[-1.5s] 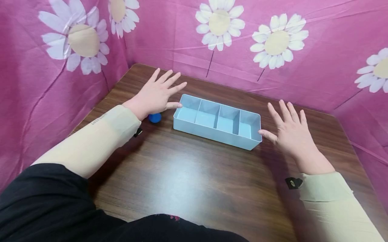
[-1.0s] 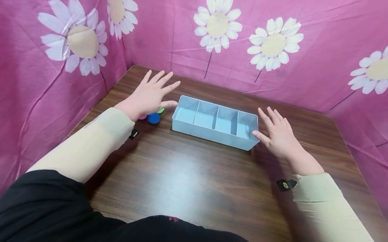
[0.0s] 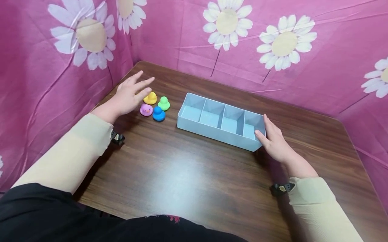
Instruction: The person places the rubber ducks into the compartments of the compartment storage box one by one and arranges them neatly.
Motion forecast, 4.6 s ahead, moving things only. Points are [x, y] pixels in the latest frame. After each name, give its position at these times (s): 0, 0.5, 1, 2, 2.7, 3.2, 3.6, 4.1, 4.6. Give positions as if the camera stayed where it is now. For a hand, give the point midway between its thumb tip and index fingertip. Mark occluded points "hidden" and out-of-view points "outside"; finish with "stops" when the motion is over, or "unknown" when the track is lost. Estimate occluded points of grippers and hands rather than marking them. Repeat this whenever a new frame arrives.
yellow rubber duck: [150, 99] [150, 99] [151, 98] [153, 90] [177, 93] [189, 98] [193, 104] [192, 110] [192, 115]
left hand: [154, 83] [148, 89] [154, 94] [156, 86] [181, 89] [193, 95] [196, 100] [196, 106] [196, 112]

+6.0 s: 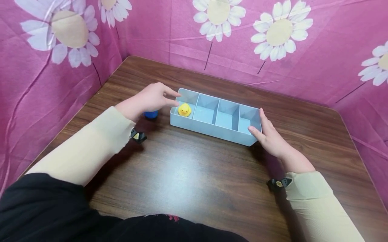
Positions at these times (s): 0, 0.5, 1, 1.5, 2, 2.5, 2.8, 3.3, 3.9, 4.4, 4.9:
pink rubber duck: [138, 109] [138, 109] [136, 107] [137, 107] [135, 102] [143, 96] [154, 95] [173, 92] [196, 99] [205, 107] [205, 113]
left hand: [183, 98] [145, 94] [139, 103] [140, 103] [138, 98] [146, 91] [157, 91] [178, 88] [201, 96] [212, 105] [213, 111]

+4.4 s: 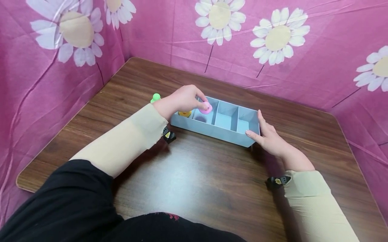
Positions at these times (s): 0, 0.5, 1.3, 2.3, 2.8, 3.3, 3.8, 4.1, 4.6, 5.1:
pink rubber duck: [206, 108] [205, 114] stops
left hand: [212, 106] [213, 112] [212, 113] [205, 102] [157, 87] [148, 93] [153, 93] [154, 94] [152, 101] [153, 105]

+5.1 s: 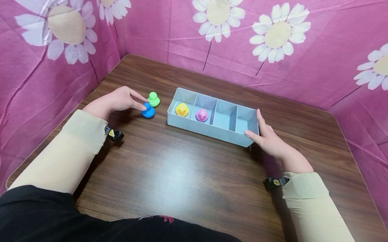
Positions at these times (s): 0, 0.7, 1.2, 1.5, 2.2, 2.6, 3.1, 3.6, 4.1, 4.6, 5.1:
blue rubber duck: [148, 111] [149, 110] [148, 102] [153, 95] [184, 95] [204, 101] [219, 107] [228, 112] [227, 117] [223, 121] [223, 121]
left hand: [150, 105] [150, 104] [150, 95] [155, 89] [188, 89] [208, 95] [224, 101] [233, 107] [232, 113] [230, 116] [229, 117]

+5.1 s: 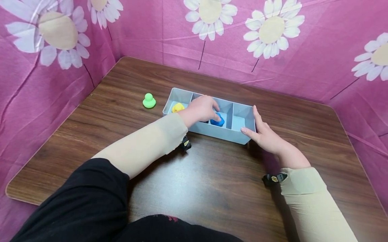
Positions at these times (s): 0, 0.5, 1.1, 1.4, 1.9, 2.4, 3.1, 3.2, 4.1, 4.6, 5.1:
left hand: [224, 115] [222, 114] [223, 113] [222, 114] [222, 116] [224, 115] [186, 87] [173, 84] [150, 95] [152, 95] [154, 93]

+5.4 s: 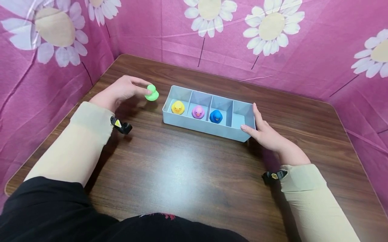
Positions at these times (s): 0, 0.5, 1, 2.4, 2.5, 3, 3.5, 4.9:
green rubber duck: [152, 93] [158, 89] [178, 85] [244, 113] [246, 115] [243, 119] [241, 122] [241, 122]
left hand: [155, 88] [161, 86] [180, 82] [252, 109] [253, 111] [251, 116] [249, 119] [247, 119]

